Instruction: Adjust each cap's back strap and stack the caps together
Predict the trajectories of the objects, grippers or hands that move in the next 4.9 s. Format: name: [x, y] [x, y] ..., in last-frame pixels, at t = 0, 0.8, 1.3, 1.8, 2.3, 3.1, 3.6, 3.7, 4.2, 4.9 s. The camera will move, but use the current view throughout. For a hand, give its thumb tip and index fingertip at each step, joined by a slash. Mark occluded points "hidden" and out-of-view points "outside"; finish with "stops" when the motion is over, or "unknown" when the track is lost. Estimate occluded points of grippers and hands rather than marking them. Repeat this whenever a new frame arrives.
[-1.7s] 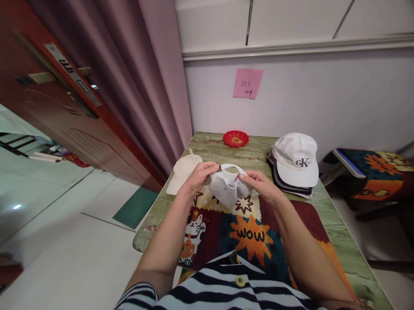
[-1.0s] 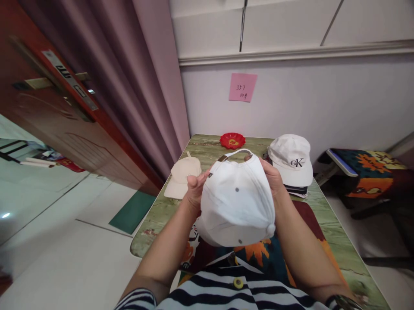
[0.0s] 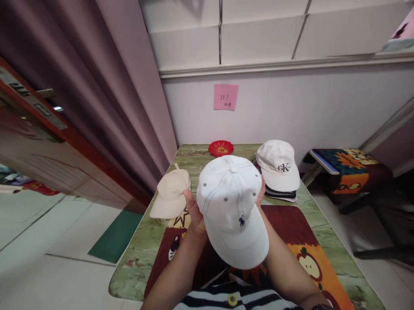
white cap with small dark pony logo: [232, 207] [271, 138] [278, 161] [277, 162] [277, 164] [276, 169] stops
beige baseball cap: [171, 192] [171, 192] [171, 192] [171, 192] [171, 192] [176, 192] [185, 189] [187, 189] [223, 186] [219, 211]
left hand: [188, 188]/[214, 181] [223, 211]/[223, 209] [222, 215]/[225, 213] [222, 215]/[225, 213] [223, 217]/[226, 215] [187, 190]/[164, 178] unknown

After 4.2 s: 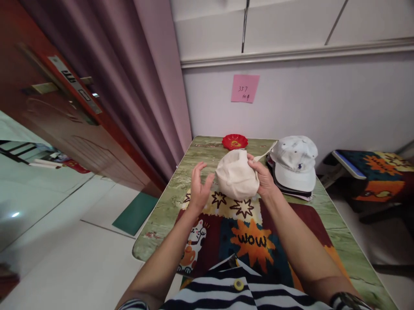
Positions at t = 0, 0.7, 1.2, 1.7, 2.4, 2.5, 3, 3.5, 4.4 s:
beige baseball cap: [237, 175] [232, 198] [225, 197] [226, 189] [224, 189] [223, 190] [225, 188] stops
left hand: [213, 176]/[210, 166] [225, 187]/[222, 183] [220, 180]/[218, 181] [222, 176]/[220, 175] [226, 179]/[222, 181] [225, 179]/[222, 181] [217, 181]/[215, 181] [224, 181]/[221, 183] [233, 184]/[228, 186]
right hand: [246, 162]/[241, 156] [246, 176]/[249, 179] [237, 186]/[242, 184] [236, 179]/[234, 184] [227, 182]/[227, 186] [226, 182]/[226, 186] [236, 178]/[232, 182] [232, 183]/[232, 189] [236, 185]/[236, 187]

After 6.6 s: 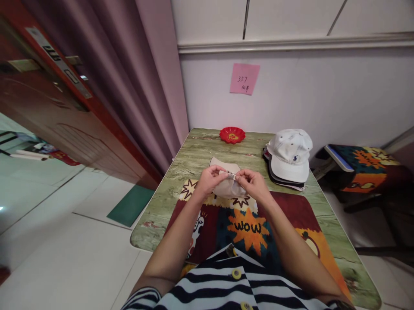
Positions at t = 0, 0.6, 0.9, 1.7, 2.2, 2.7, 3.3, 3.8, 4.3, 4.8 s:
beige baseball cap: [227, 178] [226, 179] [226, 179] [226, 181] [225, 179] [231, 190] [223, 176] [297, 111] [294, 136] [291, 151]
left hand: [230, 174]/[227, 171] [223, 174]/[221, 176] [223, 176]/[221, 177] [225, 175]/[222, 176] [210, 187]/[215, 176] [200, 156]/[213, 157] [205, 162]/[215, 159] [225, 186]/[222, 185] [222, 189]/[222, 187] [220, 190]/[221, 188]
right hand: [236, 178]/[235, 180] [241, 178]/[241, 186] [238, 176]/[239, 181] [237, 173]/[236, 179] [245, 190]/[238, 176] unknown

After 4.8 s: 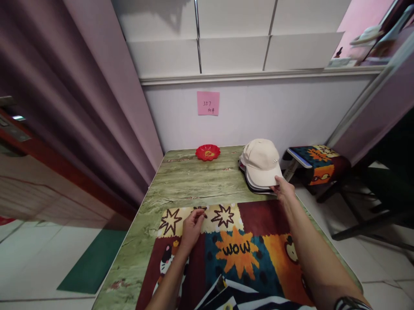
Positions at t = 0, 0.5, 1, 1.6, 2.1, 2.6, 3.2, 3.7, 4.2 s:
left hand: [204, 215]/[204, 212] [204, 215]/[205, 212] [211, 209]/[210, 200] [210, 213]/[210, 207] [210, 214]/[210, 209] [210, 216]/[210, 210] [212, 214]/[210, 206] [222, 185]/[218, 155] [211, 189]/[210, 159]
right hand: [275, 177]/[278, 179] [254, 172]/[276, 164] [236, 197]/[238, 182] [229, 207]/[228, 204] [229, 210]/[227, 207] [229, 211]/[227, 208] [229, 209]/[228, 207] [238, 181]/[241, 153] [240, 180]/[243, 153]

